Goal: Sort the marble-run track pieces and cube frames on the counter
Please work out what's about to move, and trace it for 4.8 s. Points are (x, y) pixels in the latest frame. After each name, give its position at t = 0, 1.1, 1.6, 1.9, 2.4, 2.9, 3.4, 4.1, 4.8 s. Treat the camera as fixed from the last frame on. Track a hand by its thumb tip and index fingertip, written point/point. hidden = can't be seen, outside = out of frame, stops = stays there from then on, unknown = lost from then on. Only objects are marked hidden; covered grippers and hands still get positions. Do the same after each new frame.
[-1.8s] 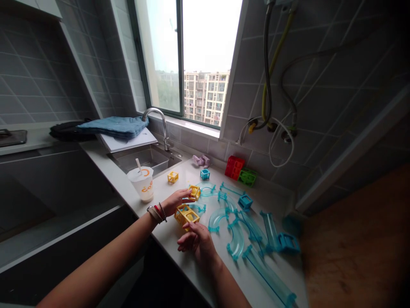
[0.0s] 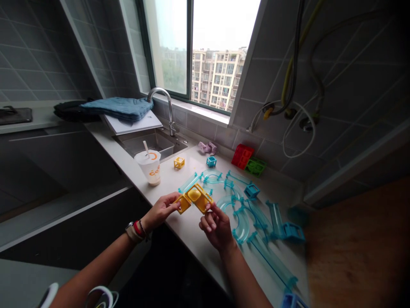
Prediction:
yellow double cube frame: (200, 198) (192, 203) (190, 203) (189, 203) (190, 202) (190, 203) (185, 215) (187, 215) (185, 209)
yellow cube frame: (183, 204) (177, 207) (176, 206) (175, 207) (175, 207) (174, 207) (171, 214) (171, 212) (188, 194)
left hand: (183, 203)/(185, 207) (180, 200)/(181, 197) (180, 201)/(181, 198) (179, 200)/(180, 198) (179, 201)/(179, 195) (180, 209)/(182, 196) (171, 226)/(176, 207) (177, 225)/(179, 205) (179, 201)/(179, 194)
right hand: (213, 203)/(207, 209) (204, 206)/(193, 210) (201, 206)/(194, 211) (201, 206)/(193, 212) (203, 204)/(195, 211) (204, 203)/(198, 212) (193, 216)/(186, 224) (191, 220)/(184, 230) (187, 222)/(188, 204)

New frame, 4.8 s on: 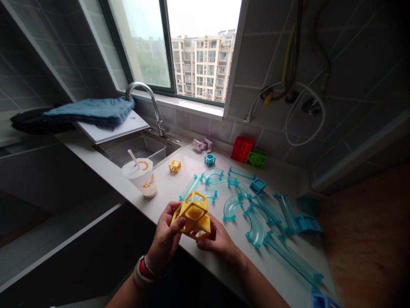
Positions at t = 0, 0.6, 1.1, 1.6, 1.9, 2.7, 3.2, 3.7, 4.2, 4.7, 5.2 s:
yellow double cube frame: (193, 225) (204, 216) (203, 215) (210, 207) (205, 209) (198, 209) (195, 210) (194, 211) (201, 220) (206, 218) (209, 216)
yellow cube frame: (193, 206) (208, 200) (200, 197) (212, 190) (194, 197) (182, 204) (180, 204) (178, 206) (185, 214) (191, 212) (193, 213)
yellow cube frame: (175, 166) (178, 164) (180, 162) (162, 214) (177, 230) (177, 217) (175, 216) (174, 216) (181, 227) (189, 227) (195, 226)
left hand: (186, 219)/(183, 207) (190, 168)/(185, 158) (188, 160)/(183, 153) (166, 207)/(166, 202) (186, 226)/(185, 216) (192, 215)/(175, 198) (192, 216)/(172, 197) (193, 220)/(178, 200) (196, 223)/(194, 205) (201, 223)/(198, 207) (204, 225)/(197, 205)
right hand: (200, 243)/(195, 217) (203, 224)/(205, 214) (204, 227)/(204, 213) (219, 216)/(210, 210) (196, 230)/(211, 222) (203, 230)/(200, 223) (206, 231)/(192, 223) (203, 229)/(198, 219) (201, 224)/(205, 205) (208, 217)/(208, 205) (208, 218)/(211, 204)

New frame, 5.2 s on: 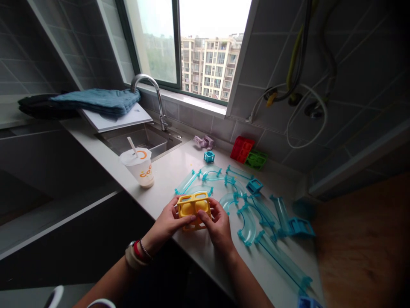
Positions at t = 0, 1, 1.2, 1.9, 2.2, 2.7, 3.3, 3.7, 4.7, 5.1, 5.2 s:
yellow double cube frame: (201, 210) (211, 194) (205, 196) (202, 195) (207, 199) (204, 198) (271, 159) (269, 160) (266, 161) (267, 163) (269, 163)
yellow cube frame: (186, 204) (195, 191) (189, 193) (186, 191) (193, 193) (192, 195) (259, 160) (260, 159) stops
yellow cube frame: (187, 220) hidden hidden hidden (193, 207) (195, 206) (265, 168) (263, 166) stops
left hand: (195, 217)/(190, 198) (208, 209)/(215, 177) (203, 212)/(206, 186) (199, 214)/(205, 182) (202, 212)/(210, 182) (215, 219)/(215, 175) (201, 178)/(201, 166) (208, 183)/(211, 182) (211, 188)/(215, 187) (215, 197)/(219, 200) (216, 198)/(219, 201)
right hand: (200, 211)/(205, 198) (212, 207)/(224, 191) (207, 213)/(215, 190) (203, 221)/(213, 198) (204, 219)/(217, 205) (209, 217)/(204, 189) (273, 153)/(276, 154) unknown

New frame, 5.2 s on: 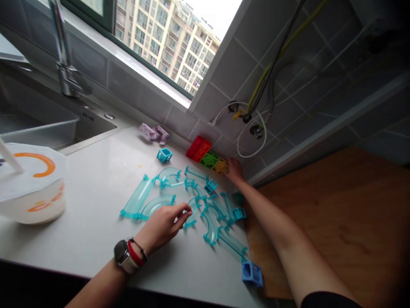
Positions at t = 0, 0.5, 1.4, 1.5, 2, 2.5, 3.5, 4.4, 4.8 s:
teal cube frame: (238, 214) (236, 215) (214, 211) (210, 210) (178, 204) (176, 216) (175, 215) (116, 191) (129, 194)
teal cube frame: (164, 155) (164, 155) (164, 155) (164, 155) (164, 155) (164, 155) (163, 157) (178, 178) (173, 191)
left hand: (190, 215)/(191, 217) (192, 227)/(191, 229) (189, 222)/(188, 224) (190, 221)/(189, 221) (186, 211)/(181, 195) (190, 220)/(186, 203) (188, 224)/(182, 217) (134, 177)/(149, 176) (140, 179)/(157, 176)
right hand: (224, 172)/(227, 159) (227, 197)/(228, 193) (225, 196)/(226, 189) (222, 192)/(224, 186) (189, 207)/(181, 188) (172, 161)/(168, 153) (162, 163)/(167, 162) (189, 210)/(175, 182) (189, 234)/(171, 197)

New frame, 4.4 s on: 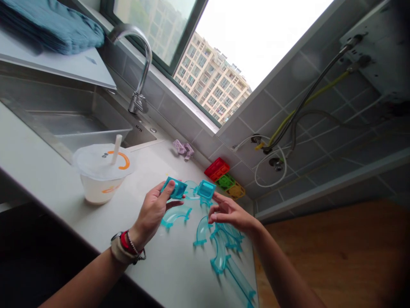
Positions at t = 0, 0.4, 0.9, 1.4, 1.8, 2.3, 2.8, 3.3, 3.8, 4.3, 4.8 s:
teal cube frame: (175, 189) (182, 193) (187, 194) (187, 206) (187, 207) (184, 207) (185, 208) (185, 208) (183, 202) (189, 218) (197, 241)
teal cube frame: (206, 191) (199, 201) (203, 201) (207, 208) (204, 214) (202, 215) (202, 218) (202, 213) (199, 205) (204, 229) (208, 258)
left hand: (177, 182)/(183, 184) (181, 184)/(189, 185) (179, 185)/(184, 187) (192, 209)/(192, 194) (192, 209)/(190, 193) (195, 222)/(189, 194) (196, 223)/(192, 197) (196, 220)/(191, 195) (197, 208)/(189, 193) (203, 229)/(203, 207) (204, 262)/(217, 226)
right hand: (211, 222)/(202, 194) (209, 245)/(196, 207) (214, 246)/(198, 206) (219, 265)/(202, 214) (216, 276)/(197, 223) (209, 271)/(192, 227) (215, 280)/(196, 232) (231, 212)/(231, 212) (229, 208)/(226, 214) (228, 201)/(226, 204) (222, 213)/(222, 218)

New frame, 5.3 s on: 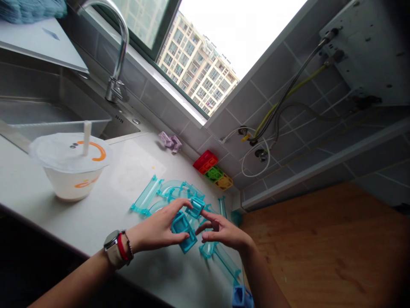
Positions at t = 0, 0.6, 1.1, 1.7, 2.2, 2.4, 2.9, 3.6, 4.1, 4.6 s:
teal cube frame: (179, 223) (182, 216) (173, 210) (173, 218) (181, 222) (177, 229) (209, 197) (196, 164) stops
teal cube frame: (187, 240) (194, 230) (191, 215) (193, 220) (201, 223) (193, 230) (201, 181) (192, 156) (190, 155) hidden
teal cube frame: (195, 207) (215, 204) (212, 217) (216, 221) (234, 223) (229, 231) (212, 170) (200, 153) (196, 150) hidden
left hand: (186, 236)/(195, 208) (192, 229)/(197, 193) (183, 221)/(193, 187) (182, 228)/(195, 198) (198, 226)/(195, 212) (191, 246)/(196, 222) (207, 187)/(199, 165) (196, 152)/(193, 149) (194, 149)/(190, 146) (210, 160)/(218, 151)
right hand: (202, 238)/(194, 212) (234, 235)/(214, 212) (244, 260)/(205, 224) (240, 248)/(205, 235) (214, 225)/(215, 211) (201, 234)/(211, 214) (189, 253)/(187, 226) (177, 251)/(168, 244) stops

